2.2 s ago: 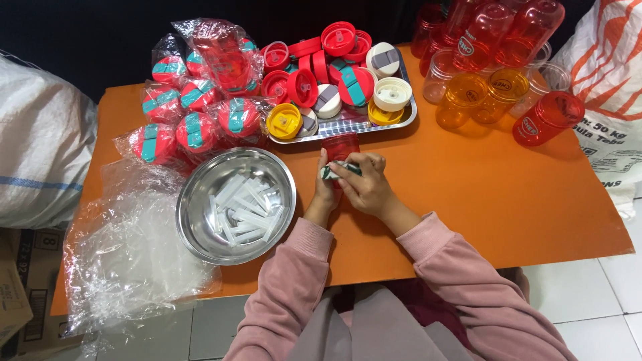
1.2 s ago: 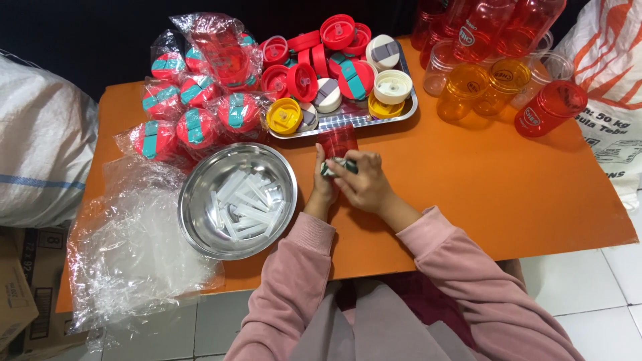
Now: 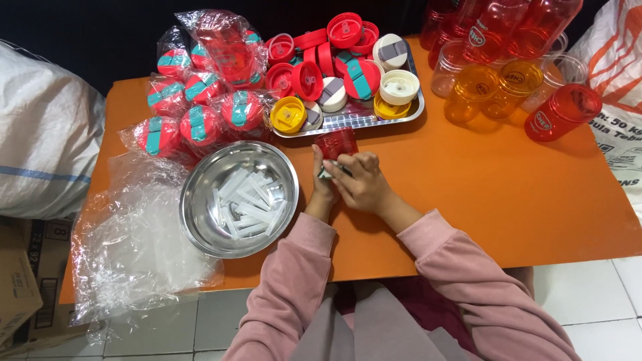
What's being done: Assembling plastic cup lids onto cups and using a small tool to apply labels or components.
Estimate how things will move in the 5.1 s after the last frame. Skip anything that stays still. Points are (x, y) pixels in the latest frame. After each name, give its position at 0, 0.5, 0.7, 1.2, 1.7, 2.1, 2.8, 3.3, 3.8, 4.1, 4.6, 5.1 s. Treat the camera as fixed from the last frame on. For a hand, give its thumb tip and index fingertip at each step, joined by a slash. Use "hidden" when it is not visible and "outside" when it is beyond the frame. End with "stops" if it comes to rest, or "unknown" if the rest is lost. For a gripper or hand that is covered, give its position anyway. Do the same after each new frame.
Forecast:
green and white cloth: (334, 170) (330, 176) (343, 155) (343, 157) (347, 154) (337, 172) (353, 156) (337, 158) (339, 161) (337, 163) (333, 168) (335, 172)
left hand: (313, 142)/(344, 140) (310, 147)/(333, 142) (318, 143)/(345, 139) (319, 144)/(340, 141) (316, 144)/(339, 141) (310, 146)/(340, 141) (312, 142)/(348, 140) (309, 144)/(340, 141) (319, 148)/(330, 138) (321, 146)/(334, 144) (305, 142)/(327, 137) (313, 144)/(337, 138)
right hand: (333, 181)/(325, 164) (330, 184)/(323, 168) (344, 161)/(339, 148) (344, 162)/(337, 156) (347, 160)/(341, 154) (337, 176)/(330, 171) (356, 161)/(349, 151) (339, 164)/(331, 155) (340, 167)/(334, 157) (337, 172)/(332, 159) (335, 178)/(328, 166) (336, 181)/(328, 170)

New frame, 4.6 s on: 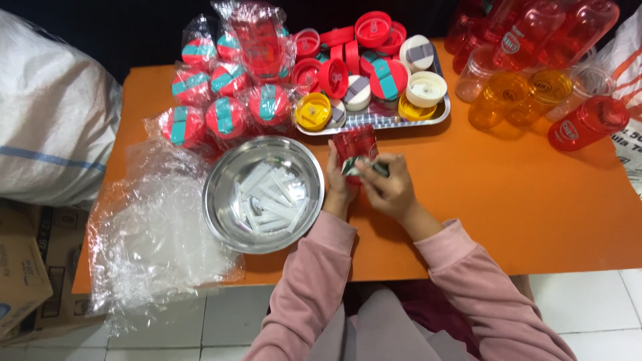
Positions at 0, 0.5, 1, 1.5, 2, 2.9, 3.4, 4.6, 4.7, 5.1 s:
red translucent plastic cup: (356, 153) (363, 158) (368, 160) (370, 159) (368, 158) (366, 158) (367, 154) (370, 158) (363, 157) (364, 158)
green and white cloth: (362, 166) (366, 170) (375, 157) (376, 152) (376, 153) (373, 153) (369, 162) (381, 149) (386, 147) (378, 147)
left hand: (332, 140)/(355, 135) (340, 142)/(363, 137) (345, 138)/(366, 141) (343, 139)/(363, 139) (342, 138)/(367, 133) (343, 137)/(365, 139) (341, 137)/(372, 136) (345, 137)/(376, 134) (332, 138)/(369, 134) (339, 137)/(368, 135)
right hand: (363, 177)/(358, 164) (365, 179)/(359, 168) (375, 166)/(370, 152) (379, 161)/(373, 147) (381, 159)/(370, 151) (375, 161)/(369, 150) (368, 171)/(363, 163) (383, 158)/(378, 146) (387, 155)/(382, 143) (379, 157)/(374, 145)

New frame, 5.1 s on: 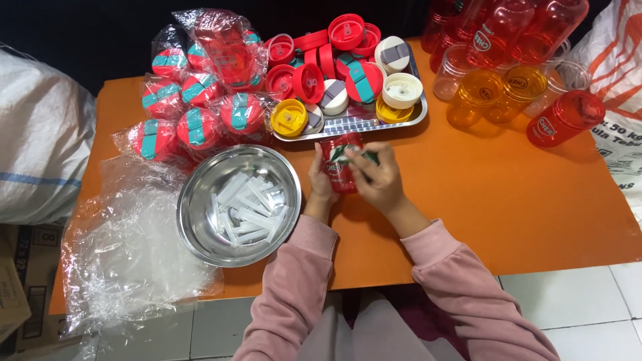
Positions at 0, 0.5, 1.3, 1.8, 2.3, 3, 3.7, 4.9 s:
green and white cloth: (351, 153) (346, 162) (355, 152) (364, 145) (362, 148) (346, 169) (361, 144) (353, 160)
left hand: (314, 143)/(345, 139) (315, 142)/(345, 139) (325, 141)/(341, 131) (330, 138)/(358, 137) (330, 140)/(356, 140) (325, 138)/(347, 139) (322, 140)/(345, 138) (323, 141)/(355, 138)
right hand: (354, 163)/(347, 152) (347, 169)/(341, 161) (355, 160)/(347, 151) (368, 152)/(358, 143) (363, 153)/(356, 145) (348, 174)/(338, 168) (363, 152)/(354, 140) (353, 165)/(347, 158)

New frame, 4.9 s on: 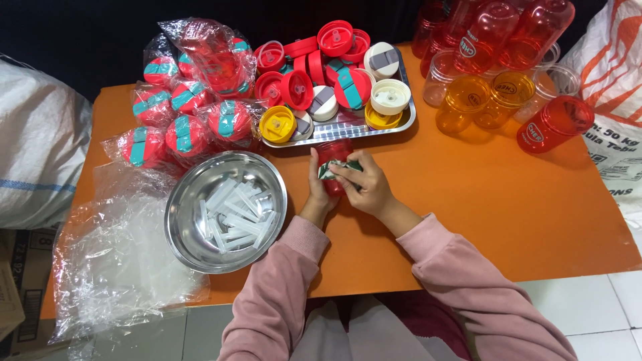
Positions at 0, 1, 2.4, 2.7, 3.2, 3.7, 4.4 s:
red translucent plastic cup: (336, 166) (336, 168) (338, 173) (330, 168) (335, 168) (316, 161) (325, 157)
left hand: (311, 149)/(344, 146) (304, 151)/(339, 145) (308, 151)/(347, 148) (300, 151)/(341, 147) (307, 153)/(346, 146) (287, 155)/(321, 144) (299, 156)/(334, 154)
right hand: (338, 174)/(331, 167) (343, 171)/(336, 163) (349, 172)/(340, 164) (345, 177)/(338, 167) (345, 180)/(337, 171) (349, 179)/(344, 164) (342, 181)/(334, 167)

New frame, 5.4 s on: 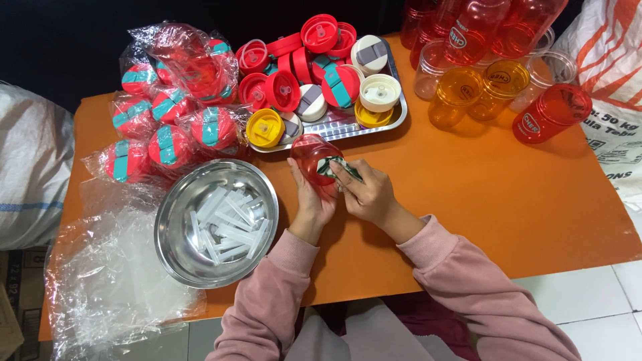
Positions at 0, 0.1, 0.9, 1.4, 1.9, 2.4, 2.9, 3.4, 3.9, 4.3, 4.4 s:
red translucent plastic cup: (317, 165) (314, 165) (337, 172) (340, 171) (339, 167) (336, 164) (334, 177) (339, 185) (340, 177) (334, 181) (334, 184)
green and white cloth: (337, 167) (335, 172) (359, 158) (359, 160) (356, 163) (353, 163) (365, 163) (376, 161) (366, 163) (361, 164) (368, 157)
left hand: (287, 159)/(322, 158) (283, 156)/(322, 155) (332, 168)/(322, 135) (357, 184)/(317, 137) (359, 179)/(319, 140) (349, 176)/(311, 143) (354, 184)/(329, 150) (331, 192)/(342, 158) (324, 169)/(336, 147) (319, 170)/(335, 149) (312, 173)/(334, 152)
right hand: (340, 179)/(329, 164) (340, 182)/(327, 169) (352, 166)/(352, 153) (365, 164)/(349, 163) (362, 167)/(346, 165) (358, 167)/(344, 166) (363, 167)/(352, 166) (369, 167)/(363, 163) (361, 170)/(353, 166) (358, 167)/(349, 166) (363, 161)/(354, 160)

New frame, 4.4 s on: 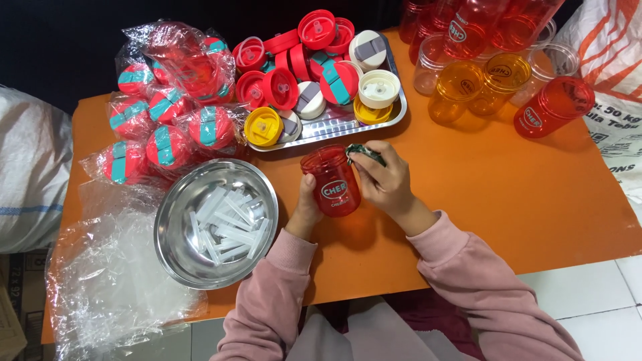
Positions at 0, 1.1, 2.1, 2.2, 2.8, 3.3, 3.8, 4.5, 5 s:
red translucent plastic cup: (332, 182) (334, 182) (335, 180) (335, 180) (338, 168) (335, 175) (334, 178) (329, 174) (326, 189)
green and white cloth: (365, 153) (359, 167) (360, 158) (361, 158) (349, 175) (351, 168) (353, 166) (343, 179) (353, 172)
left hand: (309, 171)/(332, 150) (312, 180)/(328, 156) (312, 176)/(320, 151) (318, 181)/(324, 146) (351, 206)/(319, 136) (319, 188)/(320, 136) (303, 168)/(330, 150) (305, 171)/(311, 148) (297, 179)/(322, 155)
right hand: (360, 158)/(351, 157) (356, 173)/(345, 171) (354, 167)/(346, 164) (356, 166)/(347, 162) (348, 184)/(339, 179) (353, 174)/(340, 172) (349, 174)/(340, 169) (340, 186)/(331, 181) (352, 181)/(339, 174)

